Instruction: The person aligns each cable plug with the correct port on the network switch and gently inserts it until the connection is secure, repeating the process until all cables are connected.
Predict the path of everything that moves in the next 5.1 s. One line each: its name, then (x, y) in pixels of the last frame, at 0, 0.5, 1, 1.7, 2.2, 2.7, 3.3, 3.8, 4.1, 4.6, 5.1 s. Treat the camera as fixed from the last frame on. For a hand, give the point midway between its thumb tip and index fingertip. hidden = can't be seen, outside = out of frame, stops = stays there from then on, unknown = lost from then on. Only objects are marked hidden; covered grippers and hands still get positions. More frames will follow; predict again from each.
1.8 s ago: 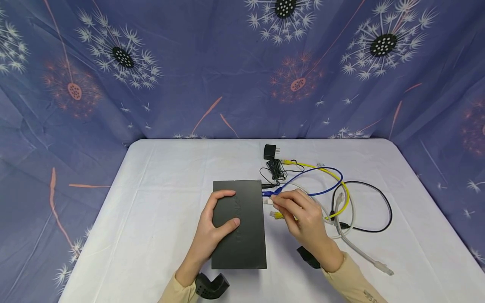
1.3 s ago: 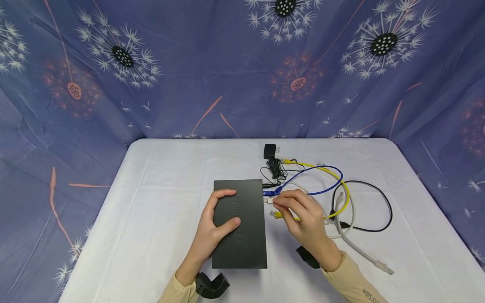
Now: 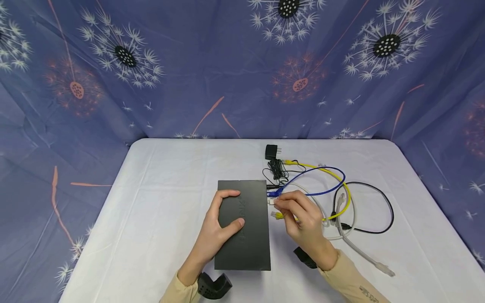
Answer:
dark gray network switch: (242, 225) (243, 219) (237, 214) (232, 211) (230, 212) stops
white ethernet cable: (355, 212) (356, 213) (358, 214) (329, 240) stops
thick gray ethernet cable: (347, 242) (347, 242) (347, 242) (347, 242) (347, 242) (347, 242) (343, 233) (344, 234) (348, 232) (356, 225) (359, 229)
left hand: (246, 206) (246, 201) (239, 198) (233, 195) stops
right hand: (280, 205) (282, 201) (296, 200) (320, 208) (332, 213) (344, 221) (346, 227) (348, 229) (353, 228) (360, 225) (364, 227)

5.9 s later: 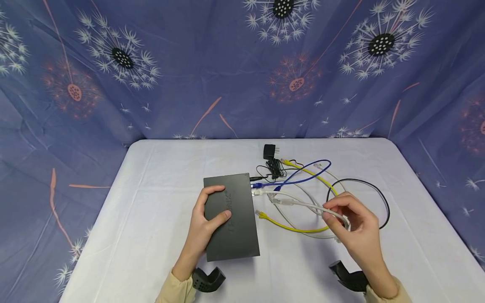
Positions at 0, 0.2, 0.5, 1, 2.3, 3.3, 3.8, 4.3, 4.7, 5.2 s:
thick gray ethernet cable: (333, 212) (330, 213) (324, 211) (319, 214) (317, 219) (323, 224) (338, 213) (333, 204) (328, 202) (326, 200)
right hand: (330, 213) (327, 211) (321, 210) (306, 214) (296, 215) (309, 222) (306, 216) (292, 209) (287, 208) (286, 208)

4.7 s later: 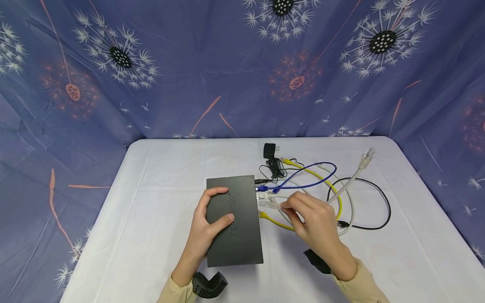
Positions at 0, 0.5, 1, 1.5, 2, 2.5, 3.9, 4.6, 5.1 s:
dark gray network switch: (233, 221) (235, 222) (235, 222) (236, 223) (237, 223) (238, 224) (232, 212) stops
thick gray ethernet cable: (329, 202) (326, 200) (326, 201) (324, 201) (323, 201) (321, 201) (309, 187) (309, 183) (309, 183)
left hand: (235, 202) (237, 203) (239, 204) (240, 205) (241, 205) (242, 205) (234, 194) stops
right hand: (287, 208) (286, 208) (285, 208) (285, 211) (286, 211) (287, 211) (295, 205) (280, 213) (274, 216)

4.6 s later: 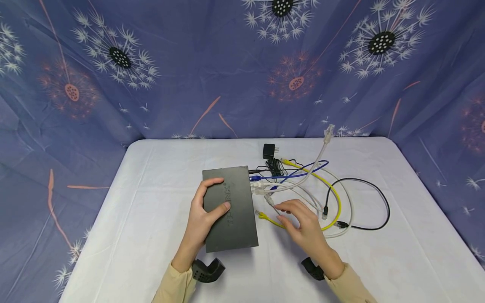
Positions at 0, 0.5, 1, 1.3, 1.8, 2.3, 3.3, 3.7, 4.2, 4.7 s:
dark gray network switch: (230, 209) (230, 210) (231, 211) (231, 211) (231, 212) (229, 212) (231, 213) (233, 214) (235, 217) (235, 219)
left hand: (230, 191) (231, 193) (232, 194) (232, 195) (232, 195) (230, 195) (233, 195) (235, 197) (238, 199) (239, 201)
right hand: (280, 213) (273, 216) (272, 220) (273, 220) (274, 220) (278, 218) stops

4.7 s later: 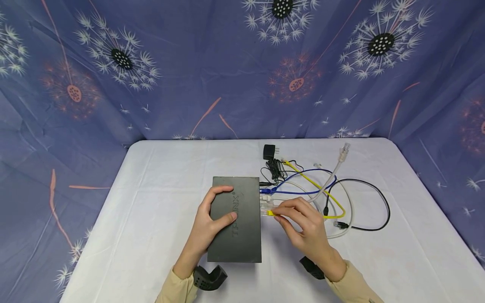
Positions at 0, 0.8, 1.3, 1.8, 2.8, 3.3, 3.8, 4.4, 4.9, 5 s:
dark gray network switch: (235, 219) (235, 220) (236, 220) (236, 220) (236, 219) (231, 216) (228, 215) stops
left hand: (239, 201) (240, 201) (240, 202) (240, 202) (240, 201) (234, 198) (230, 197) stops
right hand: (278, 215) (277, 218) (275, 218) (274, 218) (274, 216) (282, 214) (306, 209) (327, 211) (338, 217) (341, 219)

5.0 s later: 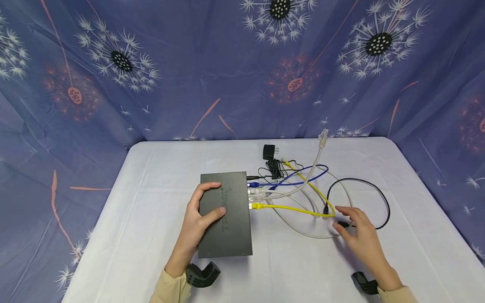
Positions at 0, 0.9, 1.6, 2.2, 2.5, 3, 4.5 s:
black ethernet cable: (380, 192) (380, 191) (378, 191) (370, 189) (373, 191) (389, 188) (380, 181)
right hand: (341, 218) (343, 224) (344, 222) (346, 214) (347, 209) (332, 206) (282, 216)

